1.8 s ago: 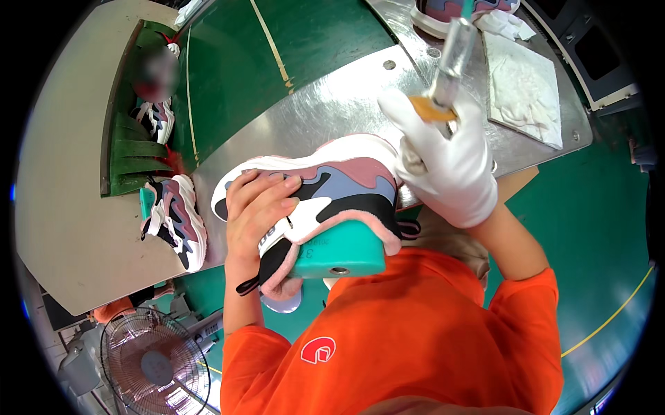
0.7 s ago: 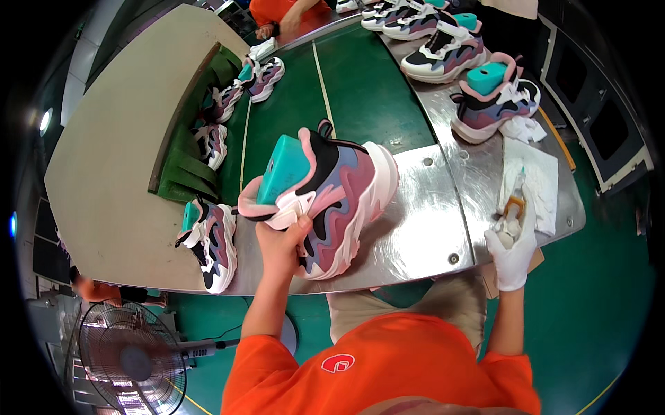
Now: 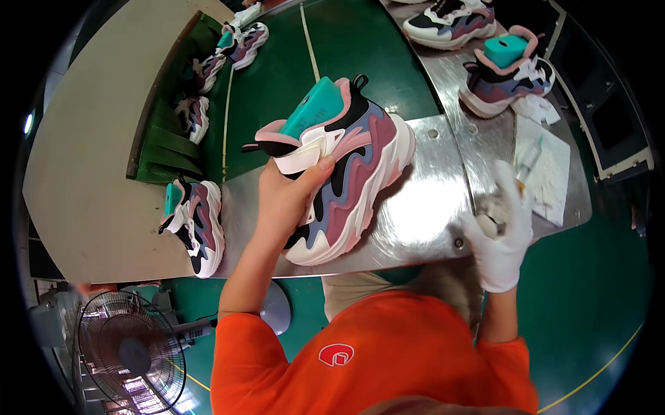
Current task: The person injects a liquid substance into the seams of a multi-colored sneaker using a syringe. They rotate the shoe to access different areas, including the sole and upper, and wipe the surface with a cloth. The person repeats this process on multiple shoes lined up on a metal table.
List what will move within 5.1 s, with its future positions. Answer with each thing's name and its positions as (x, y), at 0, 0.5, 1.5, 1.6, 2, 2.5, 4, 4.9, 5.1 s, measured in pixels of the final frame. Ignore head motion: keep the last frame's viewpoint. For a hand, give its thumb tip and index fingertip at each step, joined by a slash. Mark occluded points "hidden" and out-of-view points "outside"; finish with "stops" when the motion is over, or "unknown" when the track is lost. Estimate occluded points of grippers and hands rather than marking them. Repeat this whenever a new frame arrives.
multi-colored sneaker with teal last: (338, 176) (350, 190) (332, 191) (336, 195) (334, 198) (340, 200) (325, 181) (345, 168) (363, 203)
clear syringe with green tip: (525, 171) (485, 121) (512, 151) (492, 146) (425, 115) (455, 130) (536, 182) (534, 175) (526, 170)
left hand: (328, 157)/(313, 136) (360, 173)/(330, 138) (320, 162)/(310, 143) (322, 171)/(314, 153) (331, 173)/(321, 157) (343, 170)/(332, 153) (306, 152)/(299, 143) (316, 140)/(328, 140) (329, 179)/(347, 183)
right hand: (469, 217)/(500, 171) (423, 162)/(436, 154) (452, 197)/(469, 162) (439, 198)/(462, 157) (373, 174)/(392, 125) (416, 176)/(425, 131) (480, 221)/(509, 179) (482, 222)/(523, 178) (462, 226)/(505, 176)

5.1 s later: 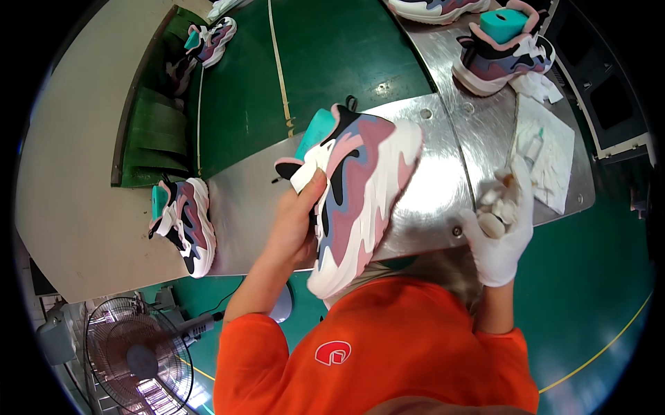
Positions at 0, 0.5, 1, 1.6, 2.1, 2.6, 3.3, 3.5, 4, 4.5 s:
multi-colored sneaker with teal last: (355, 192) (354, 202) (363, 207) (357, 203) (354, 203) (354, 200) (357, 189) (363, 188) (234, 64) (225, 98)
clear syringe with green tip: (530, 156) (507, 158) (507, 153) (504, 155) (504, 156) (506, 158) (521, 168) (518, 162) (534, 172) (535, 188)
left hand: (317, 168)/(337, 170) (322, 182)/(322, 165) (350, 171)/(361, 154) (349, 168)/(358, 154) (351, 160)/(358, 147) (341, 285)/(312, 218) (324, 155)/(330, 157) (328, 137)/(331, 143) (213, 63)/(206, 40) outside
right hand: (462, 214)/(508, 161) (455, 198)/(497, 151) (455, 202)/(495, 153) (450, 202)/(486, 153) (451, 200)/(486, 154) (452, 200)/(491, 155) (460, 213)/(535, 164) (461, 202)/(509, 158) (475, 212)/(529, 175) (470, 244)/(516, 201)

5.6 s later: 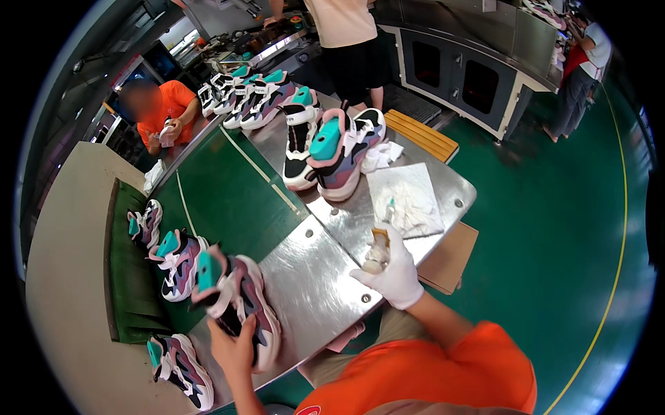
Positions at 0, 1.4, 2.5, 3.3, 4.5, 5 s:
multi-colored sneaker with teal last: (241, 306) (273, 343) (291, 342) (294, 339) (285, 338) (284, 339)
clear syringe with green tip: (384, 228) (273, 307) (265, 316) (270, 311) (290, 302) (319, 289)
left hand: (251, 318)/(224, 318) (280, 374)/(277, 363) (287, 375)/(281, 372) (286, 372)/(279, 372) (279, 377)/(280, 366) (277, 373)/(274, 365)
right hand: (350, 276)/(376, 229) (318, 291)/(283, 293) (263, 290)/(282, 306) (261, 300)/(288, 300) (309, 285)/(303, 289) (371, 260)/(336, 270)

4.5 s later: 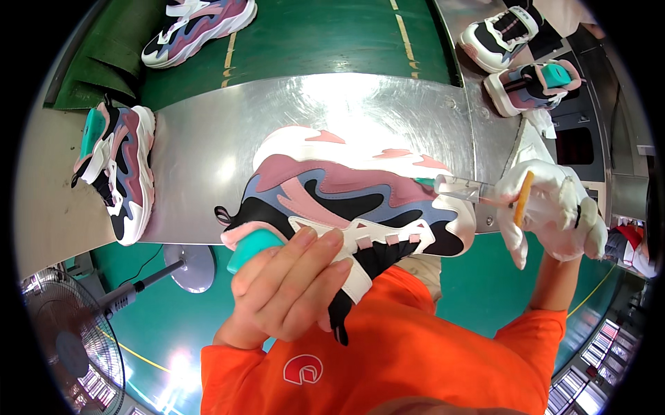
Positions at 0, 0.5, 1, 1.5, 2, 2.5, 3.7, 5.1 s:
multi-colored sneaker with teal last: (343, 202) (356, 206) (371, 212) (379, 211) (386, 208) (381, 205) (392, 144) (415, 224)
clear syringe with green tip: (470, 191) (490, 199) (503, 215) (501, 223) (503, 234) (512, 240) (436, 217) (528, 200)
left hand: (333, 279)/(338, 258) (320, 263)/(333, 252) (334, 270)/(335, 252) (361, 263)/(349, 253) (366, 263)/(356, 254) (362, 260)/(356, 247) (354, 174)/(347, 101) (397, 138)/(391, 1)
right hand: (610, 268)/(501, 194) (602, 267)/(519, 199) (577, 272)/(530, 229) (555, 285)/(539, 266) (548, 300)/(538, 284) (541, 308)/(518, 253) (408, 295)/(430, 262) (523, 238)/(518, 192)

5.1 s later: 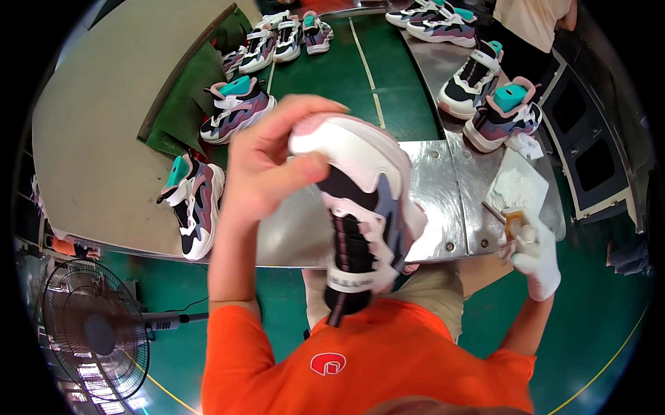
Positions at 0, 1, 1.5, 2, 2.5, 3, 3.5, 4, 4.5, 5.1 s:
multi-colored sneaker with teal last: (364, 207) (372, 199) (364, 211) (369, 226) (370, 235) (366, 231) (352, 225) (349, 206) (335, 231) (348, 235)
clear syringe with green tip: (512, 218) (422, 134) (407, 157) (446, 203) (472, 236) (485, 242) (482, 240) (486, 227) (475, 232) (471, 236)
left hand: (336, 162)/(340, 109) (346, 141)/(352, 104) (306, 139)/(313, 115) (303, 141)/(320, 131) (293, 140)/(315, 136) (292, 141)/(309, 143) (291, 136)/(311, 150) (303, 154)/(298, 136) (273, 234)/(277, 231) (294, 271)/(299, 268)
right hand: (512, 251)/(506, 216) (540, 179)/(466, 147) (496, 196)/(439, 175) (542, 230)/(484, 204) (562, 248)/(512, 217) (556, 263)/(513, 231) (535, 274)/(493, 244) (538, 281)/(486, 242) (523, 308)/(497, 264) (499, 322)/(472, 248)

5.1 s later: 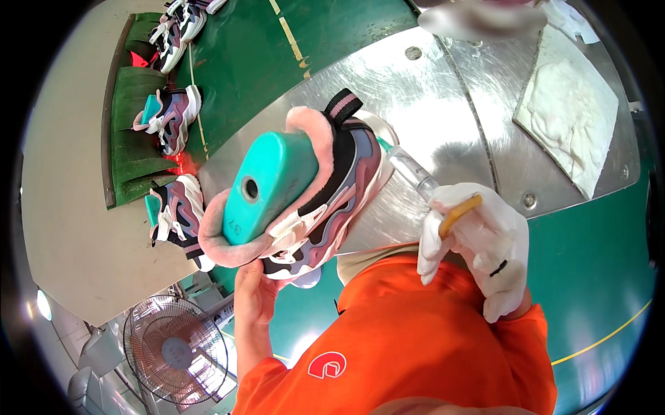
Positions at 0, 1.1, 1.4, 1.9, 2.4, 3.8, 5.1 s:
multi-colored sneaker with teal last: (301, 192) (338, 205) (344, 211) (405, 230) (349, 207) (364, 181) (364, 182)
clear syringe with green tip: (418, 177) (419, 211) (448, 223) (623, 202) (575, 179) (545, 136) (571, 125)
left hand: (253, 255)/(272, 239) (342, 306)/(356, 283) (353, 299)/(369, 278) (374, 303)/(392, 252) (297, 243)/(259, 245) (308, 227)/(261, 221) (315, 230)/(285, 228)
right hand: (467, 321)/(425, 195) (445, 313)/(427, 232) (470, 344)/(463, 216) (546, 251)/(618, 191) (497, 243)/(536, 192) (489, 215)/(492, 182) (508, 203)/(524, 167)

